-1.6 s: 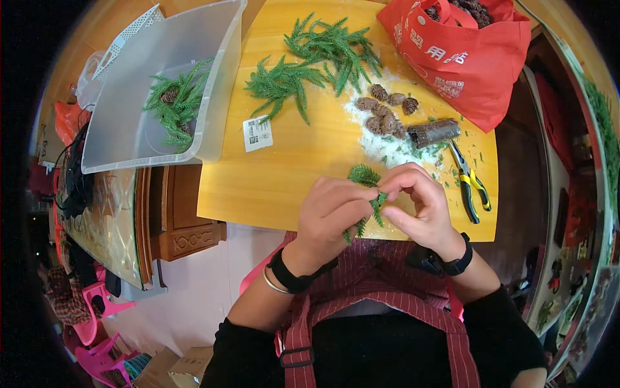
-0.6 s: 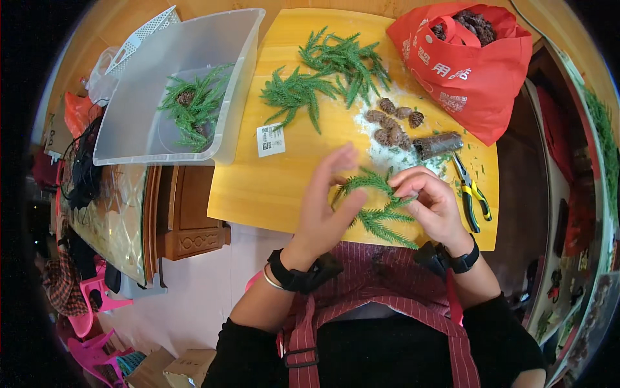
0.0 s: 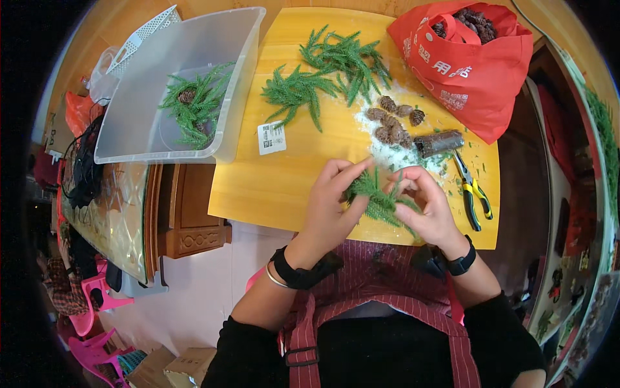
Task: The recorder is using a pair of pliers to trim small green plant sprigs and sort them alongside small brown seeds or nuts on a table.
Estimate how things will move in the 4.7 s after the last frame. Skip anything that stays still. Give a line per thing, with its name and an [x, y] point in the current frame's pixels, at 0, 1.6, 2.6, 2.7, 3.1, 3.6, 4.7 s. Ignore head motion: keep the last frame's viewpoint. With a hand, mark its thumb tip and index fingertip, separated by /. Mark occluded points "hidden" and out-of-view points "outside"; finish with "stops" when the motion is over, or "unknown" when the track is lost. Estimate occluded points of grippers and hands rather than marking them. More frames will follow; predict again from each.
small green pine sprig wreath: [378, 198] [383, 201] [387, 205] [386, 205] [388, 202] [390, 197] [387, 190]
left hand: [359, 197]/[370, 162] [371, 210]/[375, 187] [375, 210]/[380, 196] [375, 211]/[380, 196] [381, 211]/[382, 194] [377, 204]/[381, 188] [377, 209]/[384, 197]
right hand: [392, 213]/[394, 178] [402, 193]/[387, 179] [387, 222]/[386, 179] [387, 222]/[387, 179] [388, 224]/[388, 179] [388, 222]/[392, 174] [406, 199]/[411, 194]

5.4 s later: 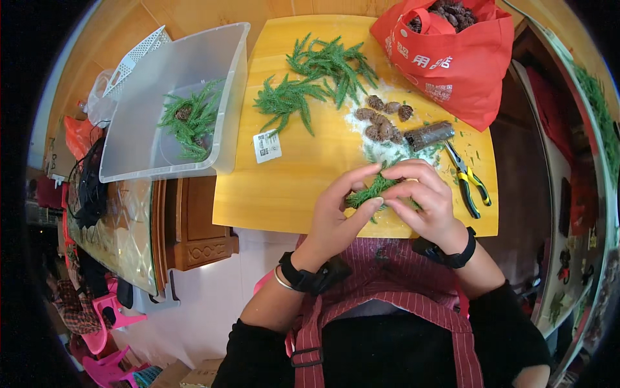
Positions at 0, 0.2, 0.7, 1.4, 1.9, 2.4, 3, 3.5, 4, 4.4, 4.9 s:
small green pine sprig wreath: [378, 191] [383, 197] [393, 197] [387, 203] [389, 202] [391, 211] [397, 220] [398, 226] [395, 225] [390, 223] [394, 214]
yellow and black pliers: [465, 176] [465, 176] [465, 178] [419, 213] [408, 209] [411, 213] [410, 219] [414, 220] [414, 213] [411, 209] [467, 175]
left hand: [378, 204]/[376, 174] [376, 205]/[376, 183] [377, 207]/[381, 192] [377, 205]/[376, 197] [375, 210]/[379, 201] [378, 214]/[382, 200] [381, 229]/[384, 211] [384, 236]/[384, 221] [384, 227]/[385, 215] [381, 218]/[385, 208] [379, 221]/[383, 206]
right hand: [388, 203]/[390, 195] [400, 229]/[402, 205] [473, 201]/[479, 180] [422, 251]/[426, 233] [417, 243]/[423, 220] [416, 247]/[429, 234] [424, 247]/[431, 234] [429, 241]/[437, 230] [431, 235]/[438, 224] [428, 235]/[438, 226] [467, 210]/[476, 200]

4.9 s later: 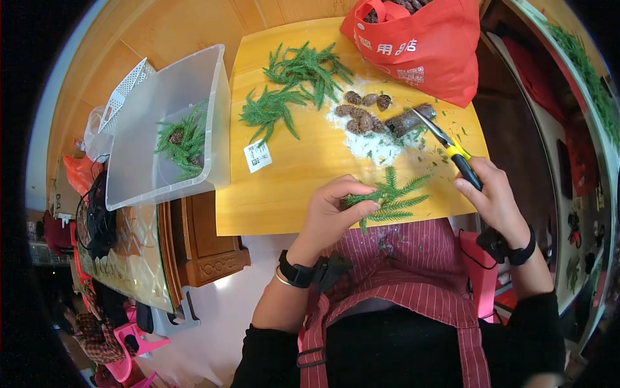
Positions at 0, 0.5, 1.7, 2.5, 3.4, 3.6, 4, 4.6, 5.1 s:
small green pine sprig wreath: [386, 199] [376, 177] [339, 169] [344, 167] [345, 168] [346, 168] [346, 167] [332, 163] [332, 163]
yellow and black pliers: [455, 151] [464, 166] hidden hidden hidden hidden hidden [458, 162] [458, 162]
small brown pine cone: [365, 123] [365, 123] [365, 123] [365, 123] [365, 123] [366, 118] [359, 104] [355, 178] [358, 177]
left hand: [371, 208]/[374, 193] [367, 192]/[365, 176] [328, 171]/[315, 152] [334, 172]/[326, 155] [338, 173]/[329, 157] [337, 173]/[329, 157] [339, 173]/[331, 156] [355, 182]/[351, 161] [361, 191]/[356, 162]
right hand: [459, 186]/[467, 175] [473, 194]/[479, 184] [391, 123]/[391, 118] [386, 122]/[387, 121] [387, 129]/[386, 125] [383, 125]/[384, 122] [368, 111]/[370, 97] [368, 182]/[354, 148] [418, 152]/[390, 139]

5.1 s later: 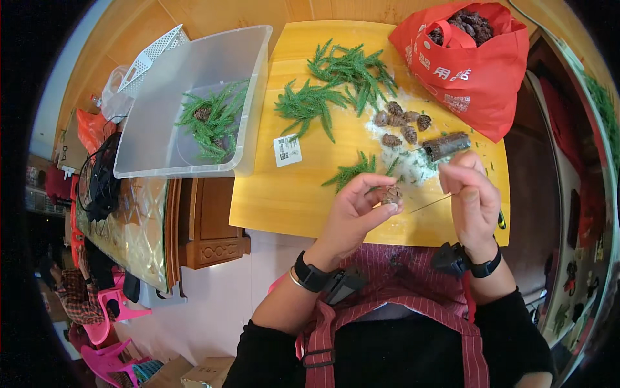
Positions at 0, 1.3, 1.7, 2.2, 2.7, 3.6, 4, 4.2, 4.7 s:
thin brown wire piece: [431, 203] [393, 193] [384, 190] [391, 193] [393, 196] [392, 196] [389, 199] stops
left hand: [391, 210]/[391, 180] [385, 204]/[379, 180] [381, 201]/[381, 181] [366, 191]/[376, 186] [365, 190]/[376, 189] [379, 195]/[383, 184] [377, 196]/[389, 184] [382, 198]/[395, 187] [388, 207]/[399, 199]
right hand: [462, 188]/[436, 169] [409, 196]/[406, 188] [410, 197]/[408, 188] [409, 200]/[408, 193] [407, 201]/[407, 194] [407, 203]/[411, 198] [402, 207]/[406, 197] [402, 210]/[403, 202] [405, 211]/[403, 197]

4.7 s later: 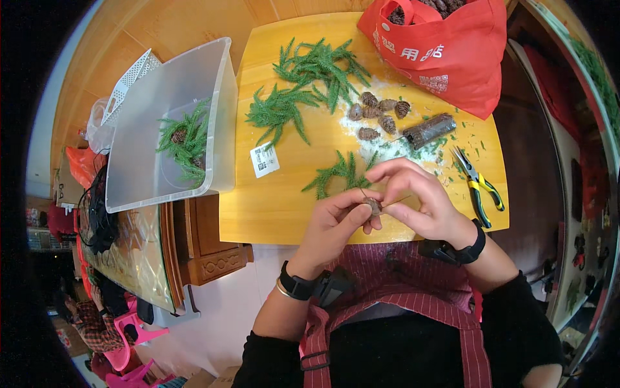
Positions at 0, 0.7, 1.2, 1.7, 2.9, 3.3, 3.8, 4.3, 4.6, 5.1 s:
small brown pine cone: [371, 207] [380, 214] [379, 213] [381, 210] [382, 206] [386, 207] [379, 204] [376, 201] [378, 203] [385, 210]
thin brown wire piece: [373, 201] [380, 200] [387, 202] [387, 200] [386, 193] [390, 197] [383, 189] [380, 188] [383, 190] [388, 196]
left hand: [368, 207]/[380, 196] [376, 216]/[389, 207] [376, 215]/[385, 202] [375, 216]/[375, 202] [377, 214]/[373, 203] [382, 215]/[378, 204] [375, 210]/[372, 200] [371, 206]/[366, 197] [373, 208]/[369, 198] [380, 215]/[378, 204]
right hand: [388, 210]/[382, 195] [389, 217]/[378, 202] [386, 213]/[382, 204] [390, 208]/[389, 201] [392, 186]/[392, 180] [389, 188]/[392, 180] [392, 186]/[395, 173] [404, 172]/[390, 169] [399, 180]/[387, 173] [399, 182]/[400, 184]

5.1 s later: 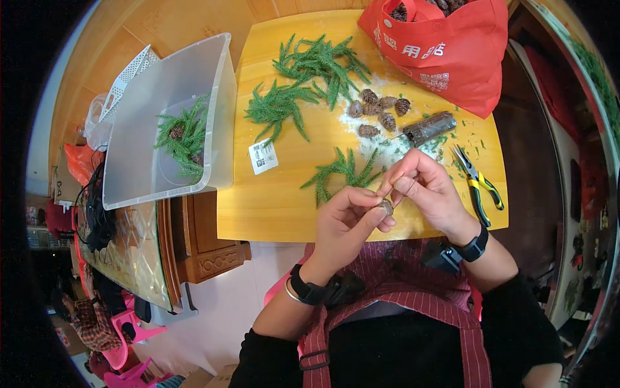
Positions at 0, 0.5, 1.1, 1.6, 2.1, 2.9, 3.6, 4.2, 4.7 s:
yellow and black pliers: [476, 181] [476, 181] [476, 181] [476, 181] [481, 183] [479, 233] stops
small brown pine cone: [385, 208] [377, 205] [379, 210] [384, 206] [386, 213] [411, 229] [408, 228] [404, 221] [409, 218]
thin brown wire piece: [387, 194] [387, 195] [384, 198] [393, 191] [395, 199] [422, 214] [419, 207] [417, 200] [421, 199]
left hand: [380, 213]/[378, 202] [371, 211]/[369, 202] [374, 215]/[373, 206] [377, 216]/[373, 207] [378, 220]/[372, 207] [403, 234]/[398, 219] [402, 235]/[400, 224] [399, 224]/[398, 210] [399, 222]/[402, 210]
right hand: [399, 180]/[401, 182] [396, 187]/[386, 180] [389, 207]/[392, 202] [409, 205]/[403, 183] [485, 196]/[491, 175] [478, 251]/[484, 238] [477, 247]/[492, 241] [471, 244]/[485, 242] [471, 246]/[484, 244]

